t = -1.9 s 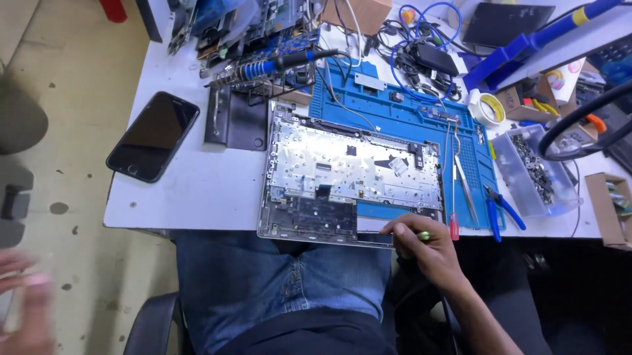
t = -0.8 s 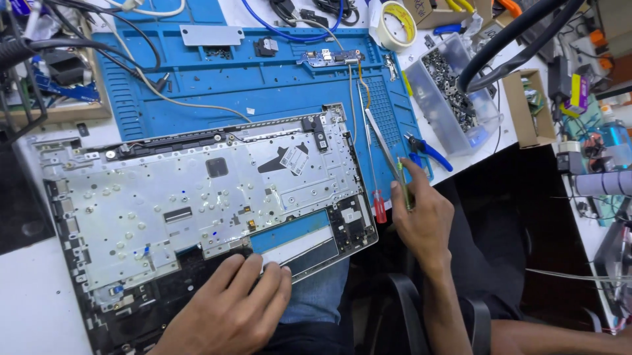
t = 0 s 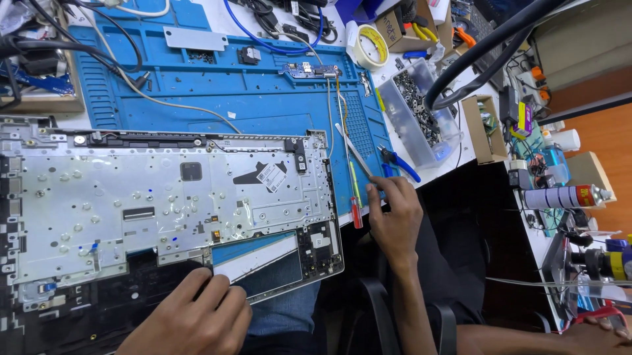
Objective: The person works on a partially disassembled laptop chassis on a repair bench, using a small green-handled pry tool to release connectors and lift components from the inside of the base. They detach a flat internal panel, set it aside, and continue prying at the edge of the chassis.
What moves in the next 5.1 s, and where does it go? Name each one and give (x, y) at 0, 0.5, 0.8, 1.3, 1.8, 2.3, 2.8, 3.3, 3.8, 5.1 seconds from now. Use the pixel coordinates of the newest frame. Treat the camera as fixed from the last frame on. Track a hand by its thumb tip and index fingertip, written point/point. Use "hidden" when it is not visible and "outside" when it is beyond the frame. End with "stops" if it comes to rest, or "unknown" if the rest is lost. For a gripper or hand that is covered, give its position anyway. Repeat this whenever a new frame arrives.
open laptop chassis: (173, 232) (169, 226) (165, 225) (165, 224) (165, 223) (162, 225) (165, 220) (171, 219) (170, 219) (165, 215)
flat metal tweezers: (355, 155) (362, 155) (388, 163) (430, 187) (374, 205) (377, 223) (310, 235) (272, 237) (269, 237) (265, 234)
left hand: (255, 309)/(221, 321) (245, 307)/(222, 315) (241, 306)/(221, 314) (241, 304)/(223, 311) (237, 304)/(221, 310) (234, 300)/(217, 311) (232, 298)/(217, 315) (233, 295)/(218, 319) (243, 288)/(225, 315) (249, 290)/(227, 317)
right hand: (370, 184)/(371, 178) (381, 180)/(377, 165) (416, 187)/(410, 171) (416, 207)/(415, 191) (389, 237)/(390, 209) (365, 227)/(360, 222) (326, 247)/(314, 230) (315, 254)/(278, 232) (314, 252)/(275, 233) (315, 257)/(272, 232)

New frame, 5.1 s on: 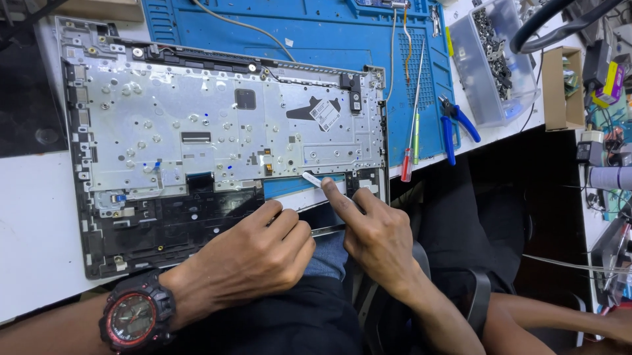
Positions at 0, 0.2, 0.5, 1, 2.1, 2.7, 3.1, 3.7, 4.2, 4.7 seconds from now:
open laptop chassis: (225, 153) (226, 155) (227, 161) (227, 162) (230, 164) (241, 174) (259, 162) (264, 160) (263, 157) (255, 160)
flat metal tweezers: (318, 183) (321, 186) (320, 187) (377, 166) (375, 93) (381, 83) (385, 81) stops
small black speaker module: (353, 92) (353, 92) (353, 92) (353, 92) (353, 92) (353, 92) (358, 99) (359, 75) (363, 80) (355, 83)
left hand: (307, 233)/(283, 256) (307, 235)/(284, 255) (305, 236)/(284, 250) (299, 237)/(282, 248) (301, 240)/(280, 249) (360, 143)/(358, 97) (359, 117)/(353, 84) (369, 66)/(351, 80) (349, 63)/(350, 70) (348, 57)/(345, 69)
right hand: (367, 211)/(327, 182) (365, 212)/(326, 182) (373, 212)/(331, 182) (372, 175)/(378, 162) (378, 98)/(379, 101) (392, 95)/(383, 74) (394, 93)/(385, 75) (396, 93)/(388, 75) (393, 93)/(386, 75) (393, 93)/(386, 69)

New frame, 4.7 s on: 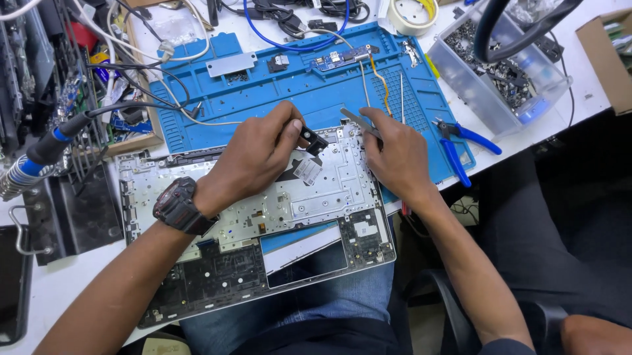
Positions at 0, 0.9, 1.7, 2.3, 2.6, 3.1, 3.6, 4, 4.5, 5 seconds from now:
open laptop chassis: (259, 217) (257, 216) (256, 214) (256, 213) (255, 214) (255, 214) (255, 214) (256, 216) (246, 220) (250, 220)
flat metal tweezers: (362, 124) (359, 124) (360, 125) (358, 125) (357, 125) (357, 126) (358, 126) (358, 127) (406, 118) (360, 204)
small black speaker module: (313, 141) (300, 114) (285, 107) (281, 111) (266, 92) (273, 74) (285, 92) (310, 102) stops
left hand: (296, 124)/(304, 132) (267, 103)/(285, 106) (254, 88)/(261, 98) (252, 87)/(256, 101) (228, 76)/(238, 83) (246, 105)/(244, 56) (241, 106)/(257, 70) (238, 144)/(237, 142) (258, 149)/(251, 144) (251, 141)/(254, 142)
right hand: (371, 131)/(360, 113) (366, 128)/(356, 114) (363, 128)/(357, 116) (363, 128)/(357, 116) (362, 128)/(357, 116) (361, 129)/(356, 117) (362, 129)/(357, 117) (363, 130)/(357, 117) (403, 123)/(394, 112) (380, 212)/(364, 183)

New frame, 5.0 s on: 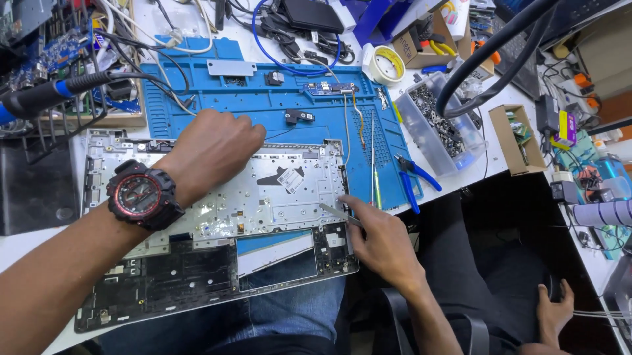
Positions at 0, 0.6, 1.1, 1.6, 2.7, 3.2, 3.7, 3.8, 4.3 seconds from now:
open laptop chassis: (222, 222) (243, 236) (248, 242) (247, 236) (248, 237) (239, 238) (234, 239) (232, 240) (228, 241)
small green-handled screwdriver: (377, 189) (377, 189) (377, 189) hidden hidden (309, 181) (255, 163) (250, 162) (249, 163)
flat metal tweezers: (341, 214) (372, 197) (396, 155) (388, 145) (382, 144) stops
left hand: (238, 143)/(240, 145) (247, 151)/(247, 155) (210, 196)/(189, 189) (190, 198)/(179, 200) (193, 204)/(177, 201) (152, 180)/(165, 191) (154, 175)/(158, 186) stops
right hand: (352, 226)/(340, 198) (377, 204)/(370, 186) (400, 180)/(393, 166) (381, 169)/(380, 166) (389, 179)/(373, 158) (323, 195)/(300, 185) (255, 166)/(249, 168) (251, 160)/(242, 165) (256, 154)/(243, 161)

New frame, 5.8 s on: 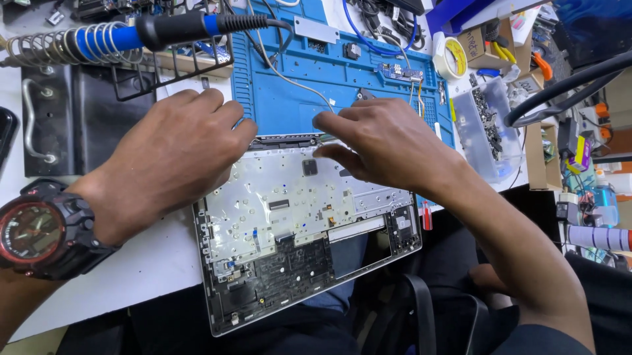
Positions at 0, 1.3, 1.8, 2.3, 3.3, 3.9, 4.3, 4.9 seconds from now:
small green-handled screwdriver: (324, 139) (326, 137) (326, 136) (329, 136) (311, 150) (261, 142) (246, 143) hidden
left hand: (221, 139)/(225, 139) (212, 131)/(219, 143) (212, 133)/(221, 142) (213, 133)/(221, 142) (279, 170)/(280, 135) (217, 123)/(222, 133) (219, 126)/(218, 141) (210, 123)/(210, 139)
right hand: (322, 146)/(325, 135) (323, 130)/(329, 133) (326, 134)/(326, 131) (336, 140)/(326, 126) (329, 152)/(322, 148) (297, 140)/(267, 136) (259, 138)/(250, 139) (247, 135)/(287, 144)

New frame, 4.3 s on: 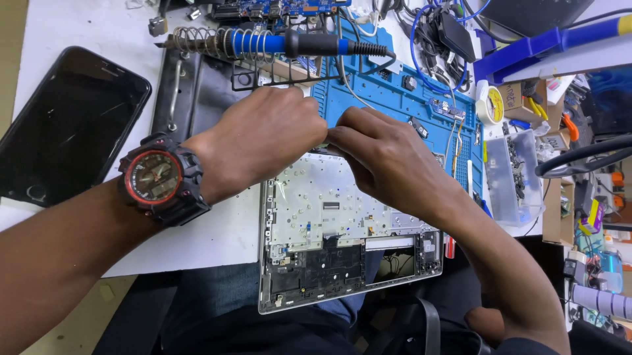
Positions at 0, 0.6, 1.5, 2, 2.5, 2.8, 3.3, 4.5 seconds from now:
left hand: (293, 128)/(290, 140) (287, 123)/(284, 138) (279, 118)/(281, 135) (274, 117)/(277, 136) (273, 115)/(277, 134) (274, 115)/(275, 134) (270, 116)/(274, 137) (290, 122)/(293, 142)
right hand: (337, 144)/(331, 144) (322, 140)/(357, 154) (317, 148)/(320, 146) (336, 141)/(321, 148) (319, 151)/(318, 142) (315, 137)/(347, 146) (325, 144)/(315, 146) (346, 144)/(342, 140)

